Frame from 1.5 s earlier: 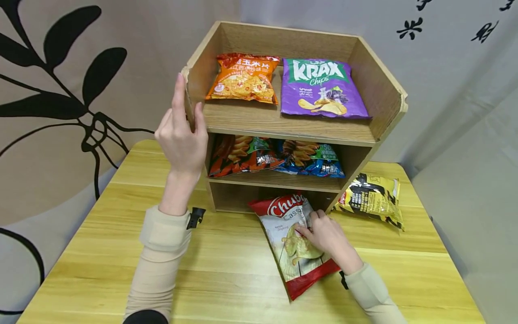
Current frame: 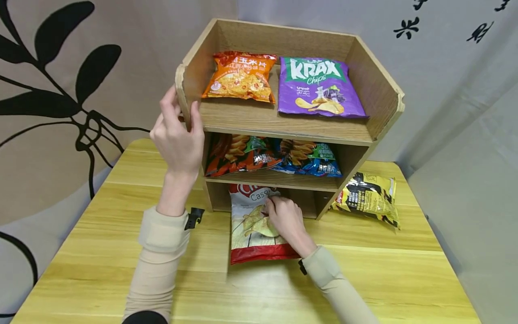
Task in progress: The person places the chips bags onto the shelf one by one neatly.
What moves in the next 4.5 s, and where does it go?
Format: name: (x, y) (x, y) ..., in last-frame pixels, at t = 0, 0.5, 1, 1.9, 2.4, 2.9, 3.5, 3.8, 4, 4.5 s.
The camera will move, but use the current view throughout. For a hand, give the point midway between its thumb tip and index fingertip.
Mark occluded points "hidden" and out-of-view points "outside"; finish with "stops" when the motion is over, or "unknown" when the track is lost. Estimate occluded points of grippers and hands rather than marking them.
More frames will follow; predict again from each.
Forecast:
red and white Chuba chips bag: (259, 223) (258, 226) (255, 228) (253, 228) (244, 214) (240, 216) (240, 213) (240, 211) (241, 209) (240, 199)
right hand: (264, 203) (256, 222) (251, 226) (258, 211) (252, 199) (243, 211) (227, 235) (232, 230) (235, 222) (228, 216)

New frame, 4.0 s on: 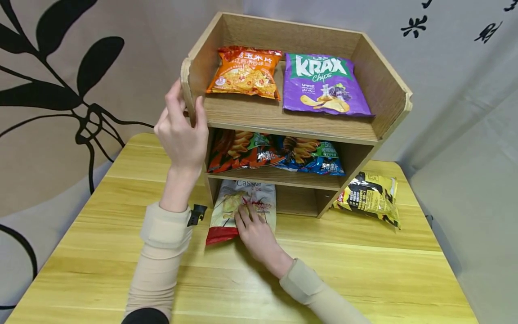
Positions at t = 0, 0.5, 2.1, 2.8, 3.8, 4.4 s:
red and white Chuba chips bag: (244, 206) (242, 196) stops
right hand: (237, 219) (230, 213) (253, 187) (308, 206) (345, 199) (365, 193)

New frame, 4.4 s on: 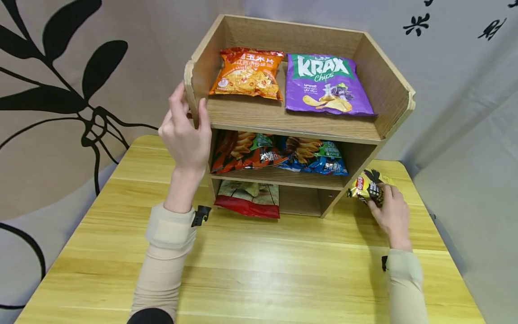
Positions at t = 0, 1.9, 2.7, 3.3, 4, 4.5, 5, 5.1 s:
yellow and black Lay's chips bag: (374, 191) (377, 218) (369, 218) (372, 225) (375, 245) (368, 250) (361, 253) (362, 254)
right hand: (369, 192) (388, 199) (366, 201) (369, 206) (372, 228) (362, 235) (355, 237) (355, 239)

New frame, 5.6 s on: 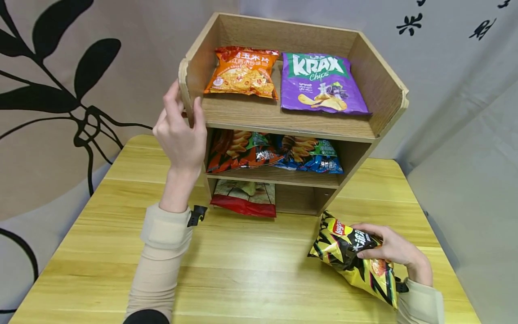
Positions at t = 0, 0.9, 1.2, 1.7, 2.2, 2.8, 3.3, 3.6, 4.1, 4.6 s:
yellow and black Lay's chips bag: (356, 257) (317, 236) (306, 225) (295, 217) (296, 217) (294, 207) (299, 203) (296, 197) stops
right hand: (349, 240) (314, 222) (304, 210) (292, 203) (285, 239) (283, 221) (289, 216) (287, 203) (294, 204) (294, 197)

